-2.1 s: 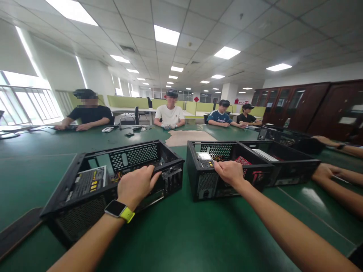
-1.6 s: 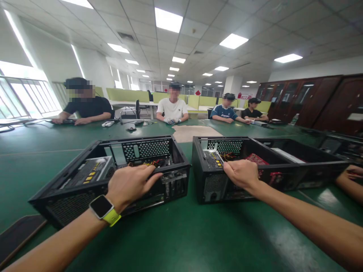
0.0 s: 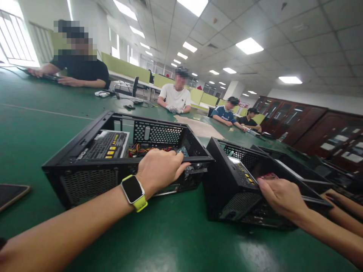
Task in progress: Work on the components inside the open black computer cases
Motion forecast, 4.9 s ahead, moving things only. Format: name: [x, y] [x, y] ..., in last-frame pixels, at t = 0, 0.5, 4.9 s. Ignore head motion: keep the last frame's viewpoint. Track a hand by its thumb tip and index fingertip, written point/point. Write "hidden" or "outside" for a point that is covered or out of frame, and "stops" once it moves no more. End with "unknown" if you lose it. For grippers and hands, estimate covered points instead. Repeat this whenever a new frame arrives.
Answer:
black computer case with yellow-labelled power supply: [130, 160] [126, 156] [277, 198]
black computer case with red card and yellow-labelled power supply: [255, 187] [248, 189] [280, 154]
right hand: [259, 182]/[267, 198] [245, 181]/[255, 198] [220, 210]/[218, 194]

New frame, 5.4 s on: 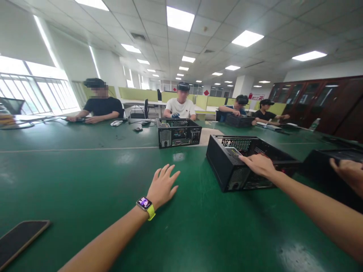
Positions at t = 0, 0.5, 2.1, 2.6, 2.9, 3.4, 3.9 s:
black computer case with red card and yellow-labelled power supply: [250, 163] [249, 262] [215, 236] stops
left hand: [177, 187]/[181, 173] [204, 161]/[202, 152] unknown
right hand: [242, 158]/[249, 167] [184, 257]/[206, 255] [204, 213]/[204, 209] [222, 231]/[217, 218] [220, 216]/[216, 212] [219, 217]/[214, 212] [214, 194]/[216, 203]

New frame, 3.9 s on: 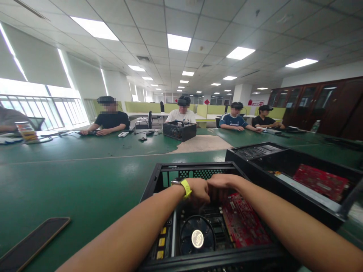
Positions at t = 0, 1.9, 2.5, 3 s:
black computer case with red card and yellow-labelled power supply: [210, 221] [197, 200] [188, 145] [188, 145]
right hand: [209, 188]/[211, 197] [195, 220]/[202, 210] [209, 140]/[204, 141] [263, 151]/[262, 161]

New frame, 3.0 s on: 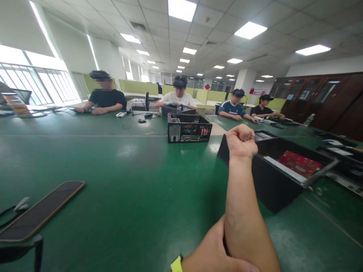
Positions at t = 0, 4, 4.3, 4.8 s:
left hand: outside/[250, 216] [196, 174]/[244, 167] [212, 172]/[251, 170] [137, 177]/[149, 175]

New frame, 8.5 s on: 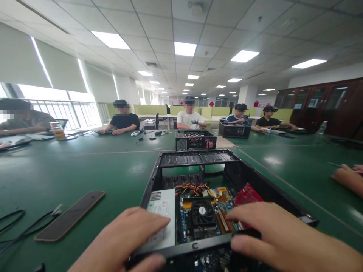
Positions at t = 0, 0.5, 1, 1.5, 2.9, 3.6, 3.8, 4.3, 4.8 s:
large black computer case with red card and silver power supply: [207, 212] [200, 168] [193, 146] [191, 136] [191, 142] stops
left hand: [161, 247]/[175, 218] [179, 177]/[175, 170] [177, 150]/[175, 145] [178, 140]/[174, 134] [176, 200]/[165, 210] [176, 203]/[166, 213] [176, 203]/[166, 213] [177, 204]/[167, 215] [177, 205]/[168, 216]
right hand: [229, 234]/[229, 229] [207, 170]/[214, 172] [195, 146]/[198, 146] [191, 136]/[196, 135] [192, 217]/[197, 225] [192, 221]/[196, 226] stops

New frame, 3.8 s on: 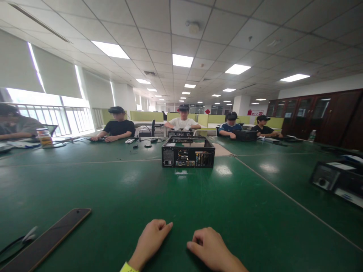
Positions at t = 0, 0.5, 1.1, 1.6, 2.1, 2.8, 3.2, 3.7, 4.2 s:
small black computer case with turquoise fan: hidden hidden hidden [315, 157] [315, 157] [262, 194] [229, 209] [214, 203] [202, 195]
left hand: [172, 223]/[161, 235] [173, 224]/[162, 237] [173, 225]/[163, 239] [173, 225]/[163, 239] [174, 226]/[163, 239] [173, 226]/[162, 240] [171, 204]/[162, 218] [219, 223]/[217, 205] [173, 202]/[158, 211]
right hand: [190, 244]/[194, 250] [190, 244]/[194, 251] [190, 245]/[194, 252] [190, 245]/[194, 252] [197, 236]/[199, 238] [279, 191]/[282, 182] [224, 210]/[228, 198] [231, 183]/[234, 190] [211, 232]/[209, 238]

